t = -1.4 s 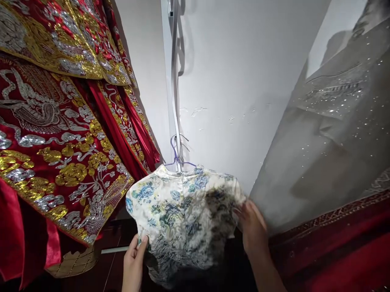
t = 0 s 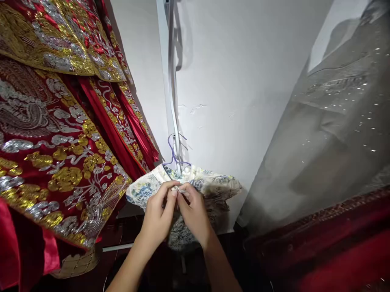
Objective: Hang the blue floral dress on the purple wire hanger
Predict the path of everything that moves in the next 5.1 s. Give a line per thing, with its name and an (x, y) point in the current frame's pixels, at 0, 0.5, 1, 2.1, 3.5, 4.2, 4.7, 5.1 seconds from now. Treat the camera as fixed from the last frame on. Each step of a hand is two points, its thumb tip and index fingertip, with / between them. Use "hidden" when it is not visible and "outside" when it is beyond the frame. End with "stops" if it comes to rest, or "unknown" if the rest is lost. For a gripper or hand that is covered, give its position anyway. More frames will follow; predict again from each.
blue floral dress: (182, 203) (181, 239) (179, 242) (193, 220) (167, 237) (175, 224) (194, 222) (196, 226)
purple wire hanger: (175, 162) (175, 162) (175, 162) (175, 162) (175, 162) (179, 173) (178, 171) (175, 172)
left hand: (178, 194)/(181, 185) (179, 193)/(181, 192) (186, 193)/(188, 192) (176, 234)/(175, 227) (153, 254)/(152, 245) (146, 186)/(152, 179) (146, 182)/(150, 179) (148, 179)/(150, 184)
right hand: (178, 195)/(178, 199) (181, 197)/(185, 184) (192, 195)/(196, 197) (204, 244)/(203, 227) (192, 198)/(184, 194) (215, 197)/(211, 180) (236, 189)/(236, 193) unknown

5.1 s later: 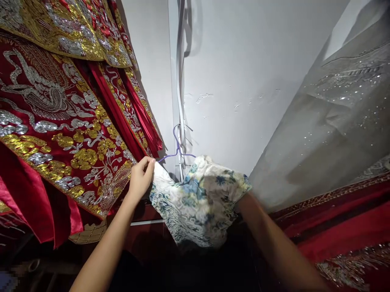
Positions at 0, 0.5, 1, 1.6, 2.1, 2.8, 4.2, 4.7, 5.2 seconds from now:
blue floral dress: (196, 201) (194, 194) (182, 238) (148, 225) (186, 201) (167, 198) (185, 185) (183, 186) (187, 190)
purple wire hanger: (179, 155) (168, 147) (166, 192) (177, 183) (184, 147) (184, 157) stops
left hand: (154, 161)/(156, 166) (154, 160)/(153, 160) (178, 178)/(181, 190) (186, 165)/(206, 172) unknown

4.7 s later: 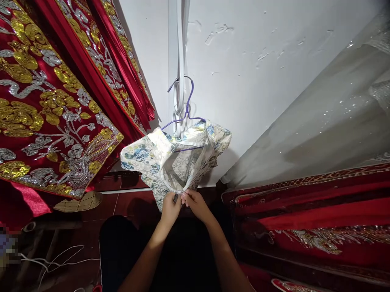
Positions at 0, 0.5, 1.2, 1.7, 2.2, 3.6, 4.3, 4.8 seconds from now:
blue floral dress: (177, 162) (180, 167) (181, 166) (177, 172) (169, 169) (177, 195) (181, 190) (197, 190)
purple wire hanger: (185, 126) (185, 126) (185, 126) (185, 126) (185, 126) (185, 126) (199, 135) (186, 132)
left hand: (182, 196)/(183, 200) (175, 198)/(176, 200) (178, 158)/(176, 144) (179, 147)/(179, 148) (116, 153)/(122, 156) (163, 200)/(163, 202) (149, 150)/(161, 141) (143, 138)/(148, 137)
right hand: (183, 194)/(183, 203) (176, 188)/(175, 196) (189, 145)/(183, 158) (182, 147)/(179, 159) (180, 179)/(182, 192) (199, 148)/(193, 150) (211, 167)/(209, 168) (249, 163)/(252, 174)

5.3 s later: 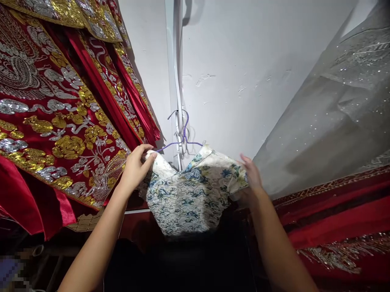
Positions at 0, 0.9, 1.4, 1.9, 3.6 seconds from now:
blue floral dress: (190, 193) (157, 213) (150, 208) (188, 187) (197, 183)
purple wire hanger: (185, 145) (151, 179) (143, 180) (174, 140) (180, 139)
left hand: (156, 154)/(156, 149) (153, 191)/(159, 186) (150, 171)/(145, 170) (177, 188)/(180, 177) (182, 150)/(168, 146)

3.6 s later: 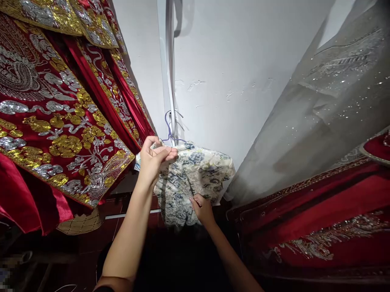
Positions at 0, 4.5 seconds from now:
blue floral dress: (188, 180) (181, 207)
left hand: (174, 150)/(161, 147) (170, 215)/(161, 219)

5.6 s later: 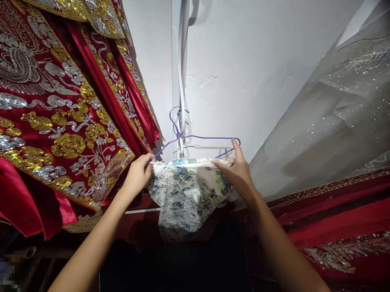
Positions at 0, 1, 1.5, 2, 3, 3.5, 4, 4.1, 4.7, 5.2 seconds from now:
blue floral dress: (188, 195) (185, 193) (197, 193) (189, 192) (202, 234) (184, 186) (173, 181) (171, 182) (167, 189) (174, 179)
purple wire hanger: (186, 144) (182, 146) (182, 144) (179, 141) (202, 195) (206, 144) (181, 146) stops
left hand: (152, 165)/(157, 163) (150, 158)/(147, 152) (153, 152)/(157, 149) (152, 158)/(154, 158) (208, 188)/(204, 181) (150, 177)/(167, 175) (168, 198)/(167, 190) (170, 200)/(167, 192) (168, 210)/(167, 203) (177, 213)/(171, 199)
right hand: (217, 162)/(233, 143) (225, 176)/(226, 173) (225, 153)/(231, 168) (227, 152)/(217, 151) (190, 202)/(196, 174) (212, 173)/(220, 154) (184, 199)/(188, 166) (183, 201)/(187, 180) (179, 197)/(182, 206) (175, 205)/(177, 214)

